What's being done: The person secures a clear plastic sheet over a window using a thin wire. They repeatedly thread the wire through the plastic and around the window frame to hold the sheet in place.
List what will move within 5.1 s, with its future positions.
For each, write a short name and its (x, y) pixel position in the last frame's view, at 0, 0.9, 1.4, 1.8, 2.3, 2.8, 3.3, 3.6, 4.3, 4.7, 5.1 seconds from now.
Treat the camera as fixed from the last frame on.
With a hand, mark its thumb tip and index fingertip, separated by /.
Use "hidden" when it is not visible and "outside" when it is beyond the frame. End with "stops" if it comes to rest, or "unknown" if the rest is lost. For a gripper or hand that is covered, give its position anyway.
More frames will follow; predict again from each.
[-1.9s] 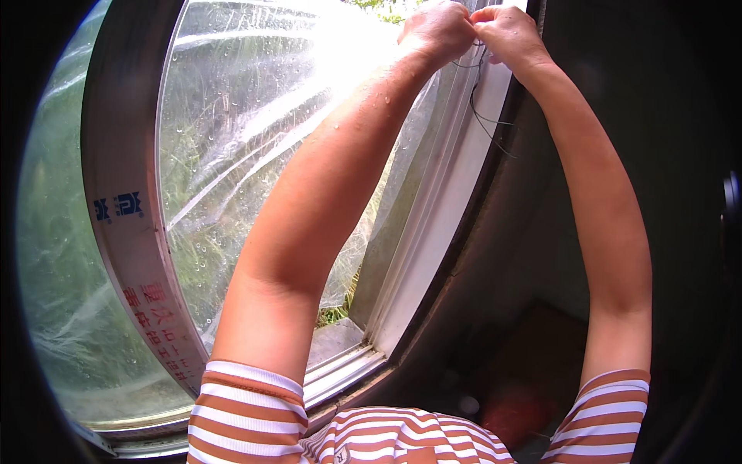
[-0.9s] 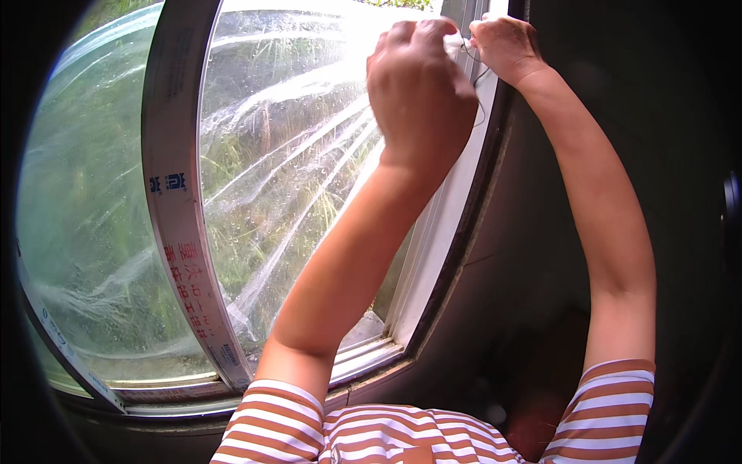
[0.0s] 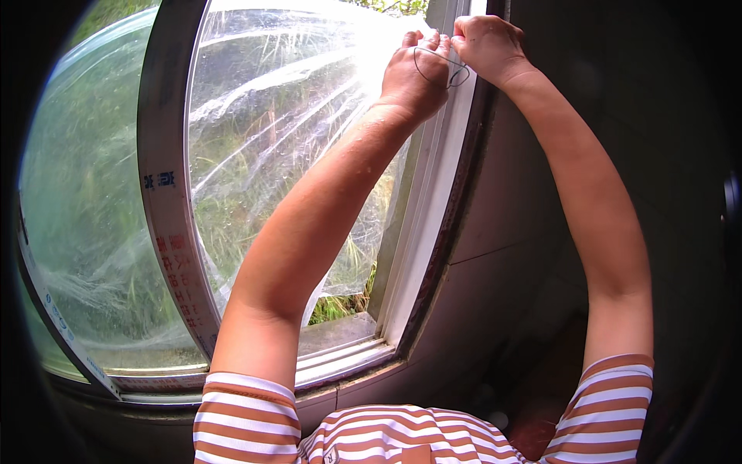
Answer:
thin green wire: (457, 70) (466, 81) (461, 80) (458, 72) (464, 81) (474, 83) (475, 75) (470, 70) (466, 73) (468, 74) (462, 77)
left hand: (427, 71)/(445, 36) (424, 94)/(436, 56) (438, 93)/(439, 51) (433, 79)/(438, 36) (436, 84)/(442, 41) (428, 85)/(443, 35) (441, 82)/(441, 36) (438, 86)/(437, 31) (434, 84)/(432, 30) (427, 80)/(430, 34) (426, 102)/(430, 51)
right hand: (458, 35)/(461, 34) (450, 41)/(456, 42) (461, 34)/(456, 35) (457, 36)/(460, 35) (445, 37)/(437, 27) (454, 42)/(461, 38) (455, 44)/(447, 32) (454, 54)/(445, 43) (459, 49)/(458, 49) (447, 41)/(457, 39) (454, 38)/(457, 36)

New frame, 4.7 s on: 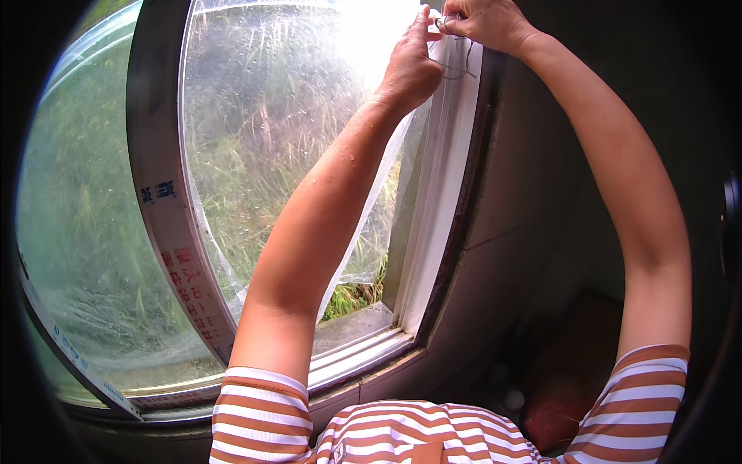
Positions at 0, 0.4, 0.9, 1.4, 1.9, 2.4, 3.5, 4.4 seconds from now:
clear plastic sheet: (226, 174) (219, 186) (225, 184) (177, 191) (186, 190) (195, 184) (188, 198) (182, 196)
thin green wire: (468, 56) (461, 58) (458, 61) (465, 61) (468, 64) (484, 79) (503, 63) (460, 70)
sliding glass window sash: (83, 220) (83, 220) (77, 226) (107, 210) (174, 185) (198, 180) (197, 187) (189, 174)
left hand: (427, 63)/(426, 17) (433, 86)/(434, 33) (191, 217)/(136, 197) (259, 210)/(216, 172) (365, 198)/(354, 155) (401, 191)/(398, 151) (411, 186)/(408, 147) (432, 190)/(416, 153)
right hand: (445, 23)/(455, 21) (450, 19)/(453, 18) (447, 15)/(441, 9) (456, 15)/(446, 11) (454, 17)/(454, 15) (465, 20)/(464, 17) (470, 42)/(476, 53) (446, 90)/(454, 97)

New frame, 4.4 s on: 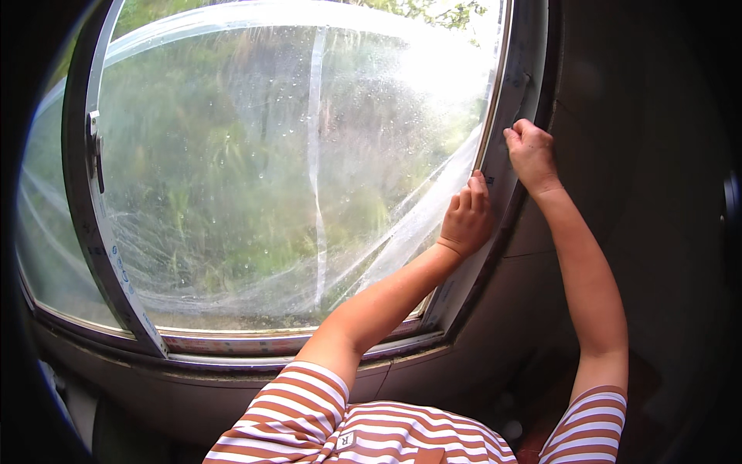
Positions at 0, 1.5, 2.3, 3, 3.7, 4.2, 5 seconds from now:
clear plastic sheet: (272, 168) (267, 232) (289, 177) (314, 169) (330, 178) (325, 172) (291, 171)
thin green wire: (518, 114) (487, 159) (518, 140) (538, 143) (549, 141) (539, 138) (578, 133)
sliding glass window sash: (290, 151) (267, 224) (291, 170) (306, 159) (302, 155) (299, 159) (308, 154)
left hand: (482, 206)/(475, 175) (478, 244)/(474, 208) (456, 258)/(462, 226) (458, 225)/(461, 192) (476, 185)/(479, 149) (485, 166)/(485, 131) (493, 151)/(502, 121)
right hand: (506, 128)/(511, 134) (485, 161)/(491, 171) (515, 167)/(517, 178) (554, 161)/(547, 181) (550, 163)/(546, 185) (547, 169)/(544, 191) (614, 177)/(622, 191)

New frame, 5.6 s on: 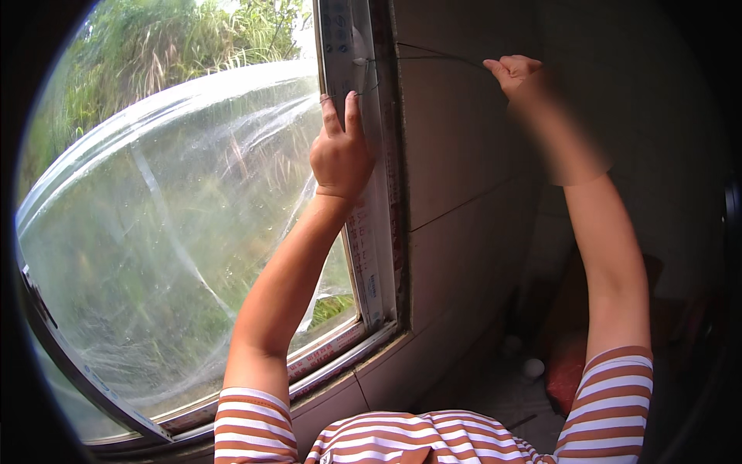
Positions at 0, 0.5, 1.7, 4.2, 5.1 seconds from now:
clear plastic sheet: (174, 244) (185, 237) (177, 222) (173, 261) (159, 233)
thin green wire: (438, 56) (418, 53) (429, 54) hidden (408, 140)
sliding glass window sash: (174, 215) (172, 196) (175, 191) (175, 191) (175, 210)
left hand: (353, 130)/(350, 95) (351, 108)/(354, 88) (382, 42)/(382, 41) (390, 34)/(387, 32) (370, 47)/(366, 47)
right hand: (485, 63)/(496, 72) (460, 55)/(468, 66) (454, 67)/(464, 81) (370, 298)/(359, 290) (359, 260)/(369, 259)

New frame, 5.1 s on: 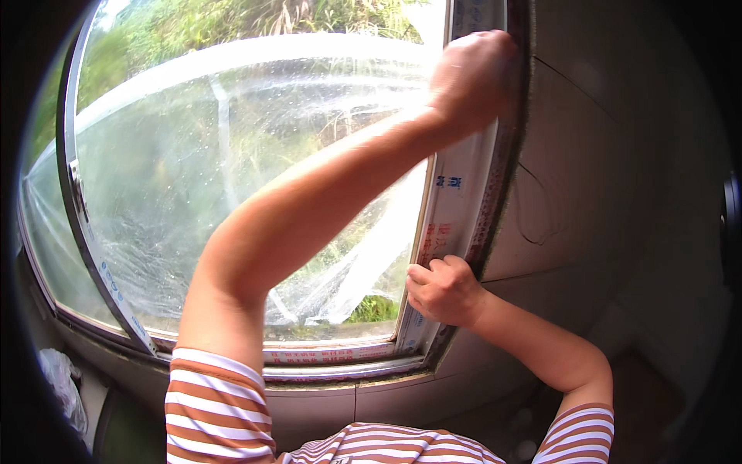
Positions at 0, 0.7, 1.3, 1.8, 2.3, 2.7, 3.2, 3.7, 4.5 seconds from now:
clear plastic sheet: (209, 186) (232, 189) (222, 194) (222, 194) (222, 194) (222, 194) (216, 187) (221, 186) (196, 186)
thin green wire: (524, 186) (471, 124) (477, 112) (476, 96) (500, 120) (518, 75) (529, 52) (533, 57) (529, 72)
sliding glass window sash: (243, 162) (249, 168) (233, 169) (218, 146) stops
left hand: (512, 60)/(508, 58) (450, 129)/(469, 117) (452, 158)/(468, 142) (455, 159)/(466, 147) (454, 153)/(467, 145) (421, 59)/(422, 27) (492, 52)/(497, 53) (498, 51)/(502, 48) (494, 62)/(499, 64)
right hand: (419, 287)/(429, 292) (422, 293)/(418, 286) (446, 272)/(447, 264) (471, 127)/(469, 126) (529, 87)/(535, 115) (544, 35)/(547, 48) (546, 41)/(558, 61) (547, 42)/(551, 56) (556, 49)/(561, 65)

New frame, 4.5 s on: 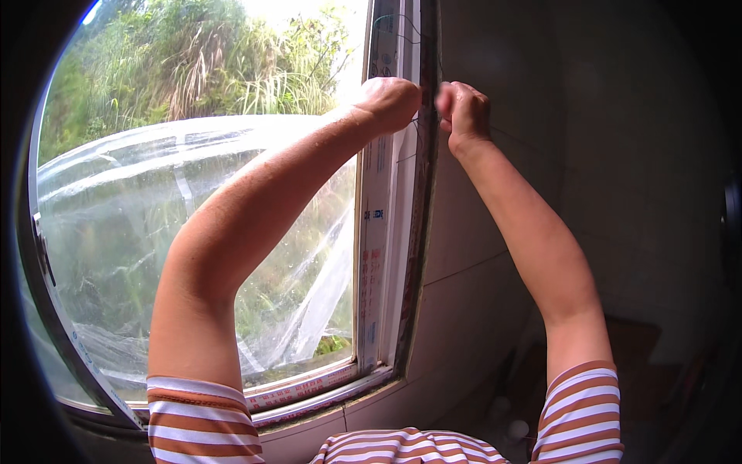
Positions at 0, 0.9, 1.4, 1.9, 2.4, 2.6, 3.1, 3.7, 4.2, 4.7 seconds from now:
clear plastic sheet: (162, 244) (144, 247) (186, 253) (192, 252) (195, 260) (193, 263) (195, 260) (150, 286) (153, 274) (167, 258)
thin green wire: (427, 110) (429, 117) (422, 123) (368, 177) (385, 239) (368, 262) (352, 272) hidden hidden (360, 230)
left hand: (398, 106)/(402, 107) (400, 118)/(398, 119) (373, 164)/(357, 167) (381, 168)/(381, 172) (367, 171)/(365, 166) (372, 170)/(368, 167) (379, 173)/(370, 172) (378, 167)/(377, 167) (394, 188)/(386, 177) (368, 184)/(364, 184)
right hand: (447, 87)/(452, 100) (449, 91)/(454, 104) (449, 95)/(450, 110) (376, 166)/(368, 158) (372, 296)/(376, 287) (355, 297)/(362, 287) (348, 325)/(353, 293) (400, 351)/(395, 342) (405, 202)/(404, 191) (367, 209)/(366, 204)

